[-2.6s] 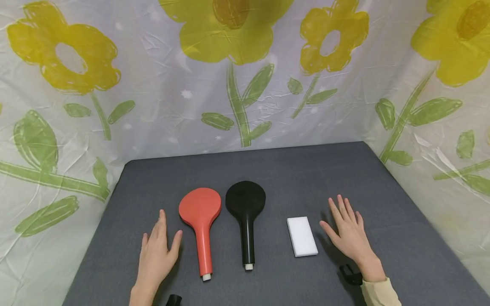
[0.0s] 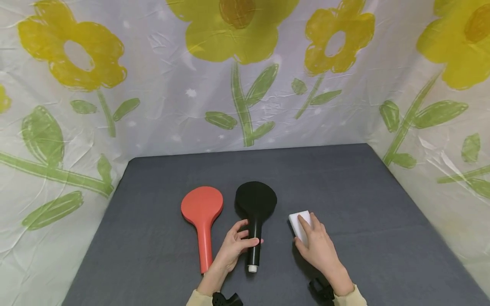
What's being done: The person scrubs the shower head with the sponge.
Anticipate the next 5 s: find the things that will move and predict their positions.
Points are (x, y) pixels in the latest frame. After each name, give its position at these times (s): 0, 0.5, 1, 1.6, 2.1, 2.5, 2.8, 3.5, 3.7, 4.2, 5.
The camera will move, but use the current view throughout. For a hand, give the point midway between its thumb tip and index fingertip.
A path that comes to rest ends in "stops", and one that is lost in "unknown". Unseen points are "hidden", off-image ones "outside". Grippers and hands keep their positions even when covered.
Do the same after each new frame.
black shower head: (256, 212) (263, 204) (268, 203) (270, 208) (267, 206) (261, 202) (260, 201) (264, 201) (266, 207) (255, 198) (257, 204)
white sponge: (301, 226) (291, 208) (265, 205) (275, 188) (271, 186) (276, 191) (273, 191) (255, 196) (273, 173) (264, 203) (282, 195)
left hand: (250, 228) (256, 229) (259, 233) (261, 235) (261, 234) (255, 231) (254, 231) (255, 230) (257, 232) (249, 227) (248, 232)
right hand: (292, 226) (283, 213) (260, 214) (270, 200) (266, 199) (269, 205) (270, 204) (255, 209) (269, 187) (265, 215) (278, 210)

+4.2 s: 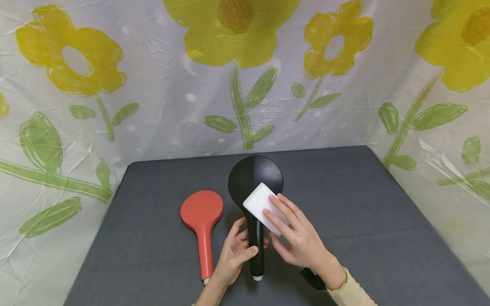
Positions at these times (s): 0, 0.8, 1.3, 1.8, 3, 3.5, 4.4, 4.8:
black shower head: (256, 202) (258, 208) (256, 209) (268, 216) (265, 221) (262, 219) (267, 207) (262, 210)
white sponge: (265, 207) (283, 200) (293, 191) (300, 183) (303, 186) (290, 191) (254, 217) (279, 189)
left hand: (250, 232) (249, 236) (250, 238) (253, 241) (247, 235) (245, 231) stops
right hand: (266, 220) (279, 214) (293, 196) (300, 187) (304, 190) (287, 202) (256, 230) (273, 205)

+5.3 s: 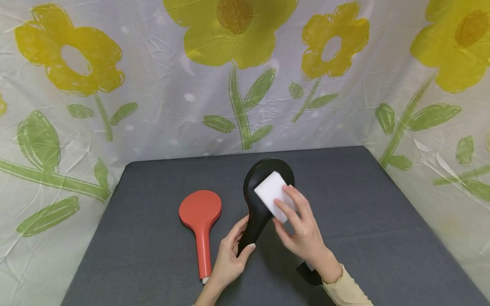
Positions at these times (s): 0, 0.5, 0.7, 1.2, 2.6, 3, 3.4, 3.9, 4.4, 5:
black shower head: (260, 207) (256, 204) (255, 206) (264, 215) (254, 215) (262, 224) (262, 222) (259, 222) (252, 218) (260, 224)
white sponge: (275, 196) (286, 201) (279, 210) (299, 194) (258, 215) (270, 190) (258, 215) (286, 182) (274, 193) (256, 200)
left hand: (249, 229) (246, 231) (247, 233) (252, 243) (247, 231) (253, 236) (252, 237) (250, 237) (246, 233) (252, 237)
right hand: (271, 210) (281, 216) (275, 226) (289, 213) (260, 227) (266, 204) (259, 224) (280, 193) (271, 205) (256, 210)

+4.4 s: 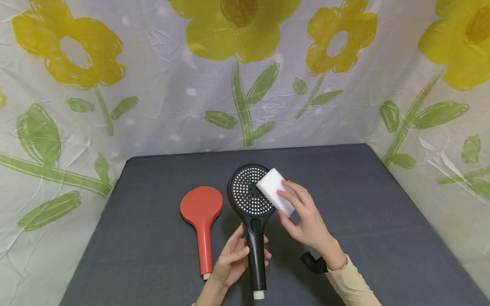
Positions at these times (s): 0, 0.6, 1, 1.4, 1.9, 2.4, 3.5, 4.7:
black shower head: (254, 216) (262, 222) (265, 223) (257, 217) (257, 216) (252, 209) (248, 204) (234, 203)
white sponge: (276, 191) (259, 198) (280, 176) (265, 208) (269, 206) (261, 248) (251, 227) (264, 258)
left hand: (248, 231) (254, 235) (256, 235) (252, 232) (252, 231) (244, 228) (244, 229) (235, 219)
right hand: (274, 203) (258, 208) (275, 187) (264, 219) (267, 218) (263, 257) (253, 241) (268, 269)

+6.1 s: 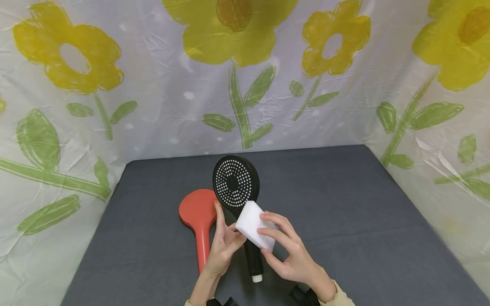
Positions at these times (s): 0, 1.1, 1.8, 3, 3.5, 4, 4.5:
white sponge: (256, 226) (253, 258) (248, 257) (248, 239) (255, 220) (260, 251) (258, 211)
left hand: (227, 218) (225, 216) (233, 221) (232, 216) (239, 221) (236, 214) (244, 221)
right hand: (256, 242) (258, 268) (253, 266) (252, 253) (255, 233) (263, 261) (257, 225)

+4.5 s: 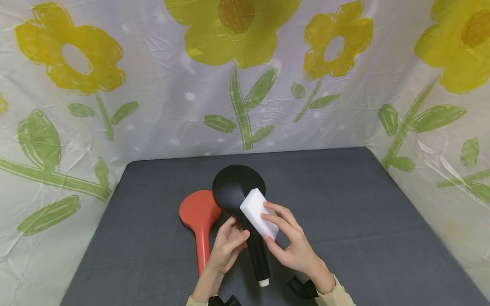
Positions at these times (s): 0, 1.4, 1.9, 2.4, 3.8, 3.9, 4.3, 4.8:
black shower head: (244, 212) (236, 207) (226, 201) (224, 199) (217, 203) (215, 202) (212, 202) (211, 202)
white sponge: (259, 213) (258, 229) (264, 243) (261, 233) (266, 245) stops
left hand: (245, 222) (236, 217) (229, 211) (228, 210) (221, 210) stops
right hand: (258, 227) (257, 241) (264, 246) (262, 236) (270, 235) (269, 238) (267, 233) (269, 233)

